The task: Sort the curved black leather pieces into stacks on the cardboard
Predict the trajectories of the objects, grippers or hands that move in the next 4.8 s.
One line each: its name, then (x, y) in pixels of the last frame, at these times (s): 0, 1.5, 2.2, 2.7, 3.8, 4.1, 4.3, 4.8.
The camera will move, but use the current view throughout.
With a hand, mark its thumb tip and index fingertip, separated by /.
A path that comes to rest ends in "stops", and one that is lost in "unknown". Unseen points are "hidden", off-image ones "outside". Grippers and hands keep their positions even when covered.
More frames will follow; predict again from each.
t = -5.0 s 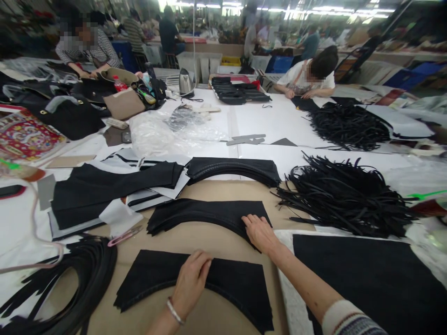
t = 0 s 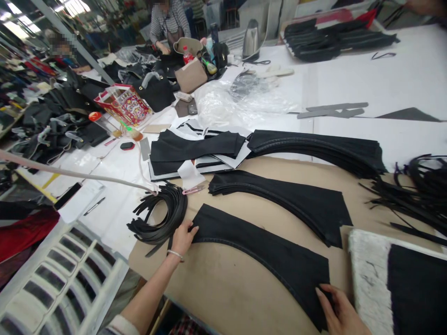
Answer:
left hand: (197, 227)/(194, 230) (227, 245)/(240, 238) (235, 247)/(242, 238) (229, 244)/(236, 235) (210, 222)/(216, 216) (208, 214)/(213, 211) (203, 212)/(209, 206) (224, 242)/(236, 236)
right hand: (321, 292)/(322, 290) (326, 293)/(324, 285) (325, 293)/(325, 286) (294, 283)/(289, 263) (275, 273)/(272, 256) (278, 273)/(273, 255) (277, 273)/(272, 255) (283, 275)/(272, 256)

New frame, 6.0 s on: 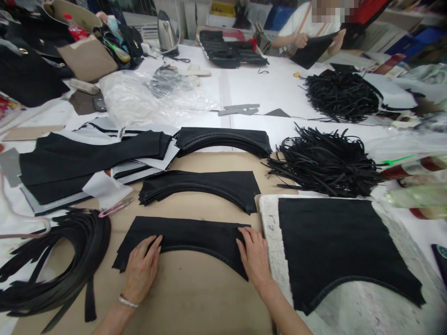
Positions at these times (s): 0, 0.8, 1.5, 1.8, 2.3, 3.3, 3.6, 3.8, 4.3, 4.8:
left hand: (158, 250)/(162, 237) (160, 249)/(164, 237) (160, 248)/(165, 236) (160, 248)/(164, 236) (161, 245)/(166, 233) (163, 247)/(166, 235) (163, 247)/(167, 236) (162, 247)/(166, 236) (162, 247)/(164, 236) (164, 232)/(169, 223)
right hand: (241, 239)/(239, 230) (240, 232)/(239, 232) (237, 228)/(238, 231) (237, 227)/(238, 229) (237, 231)/(237, 233) (245, 236)/(242, 228) (241, 245)/(237, 232) (243, 246)/(239, 232) (242, 245)/(241, 231) (237, 226)/(235, 215)

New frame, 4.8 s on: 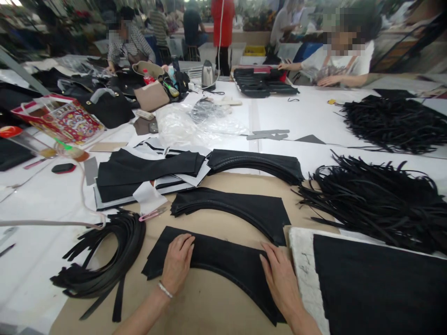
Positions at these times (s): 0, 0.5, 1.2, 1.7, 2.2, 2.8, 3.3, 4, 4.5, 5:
curved black leather piece: (229, 202) (229, 202) (230, 199) (241, 197) (257, 238) (235, 256) (221, 261) (217, 258) stops
left hand: (191, 247)/(195, 239) (218, 212)/(224, 205) (233, 219)/(241, 211) (238, 216)/(243, 209) (234, 216)/(242, 210) (204, 221)/(210, 210) (167, 252)/(165, 245) (158, 260)/(156, 259) (154, 262)/(149, 266) (153, 263)/(149, 262)
right hand: (264, 258)/(261, 244) (250, 218)/(246, 210) (249, 210)/(245, 211) (259, 202)/(254, 202) (258, 253)/(267, 231) (277, 282)/(275, 284) unknown

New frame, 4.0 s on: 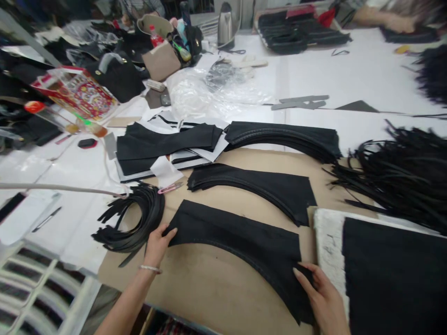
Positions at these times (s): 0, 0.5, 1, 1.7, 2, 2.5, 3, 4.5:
left hand: (177, 229)/(175, 228) (174, 230)/(169, 233) (173, 231)/(169, 229) (172, 231)/(170, 235) (172, 230)/(170, 229) (203, 241)/(209, 230) (209, 243)/(216, 233) (227, 234)/(233, 232)
right hand: (295, 272)/(298, 266) (298, 266)/(302, 253) (293, 259)/(299, 250) (289, 260)/(299, 249) (288, 259)/(297, 248) (296, 262)/(299, 248) (298, 261)/(304, 249) (287, 202)/(282, 201)

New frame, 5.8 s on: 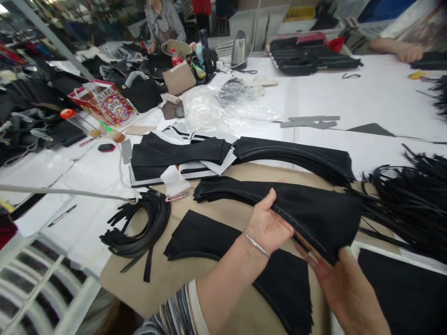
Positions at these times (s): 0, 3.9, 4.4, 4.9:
curved black leather piece: (293, 207) (236, 255) stops
left hand: (274, 191)/(287, 182) (177, 245)/(175, 243) (185, 250)/(185, 239) (210, 269)/(221, 259)
right hand: (337, 243)/(325, 224) (296, 313)/(299, 319) (301, 313)/(302, 326) (304, 314)/(308, 314)

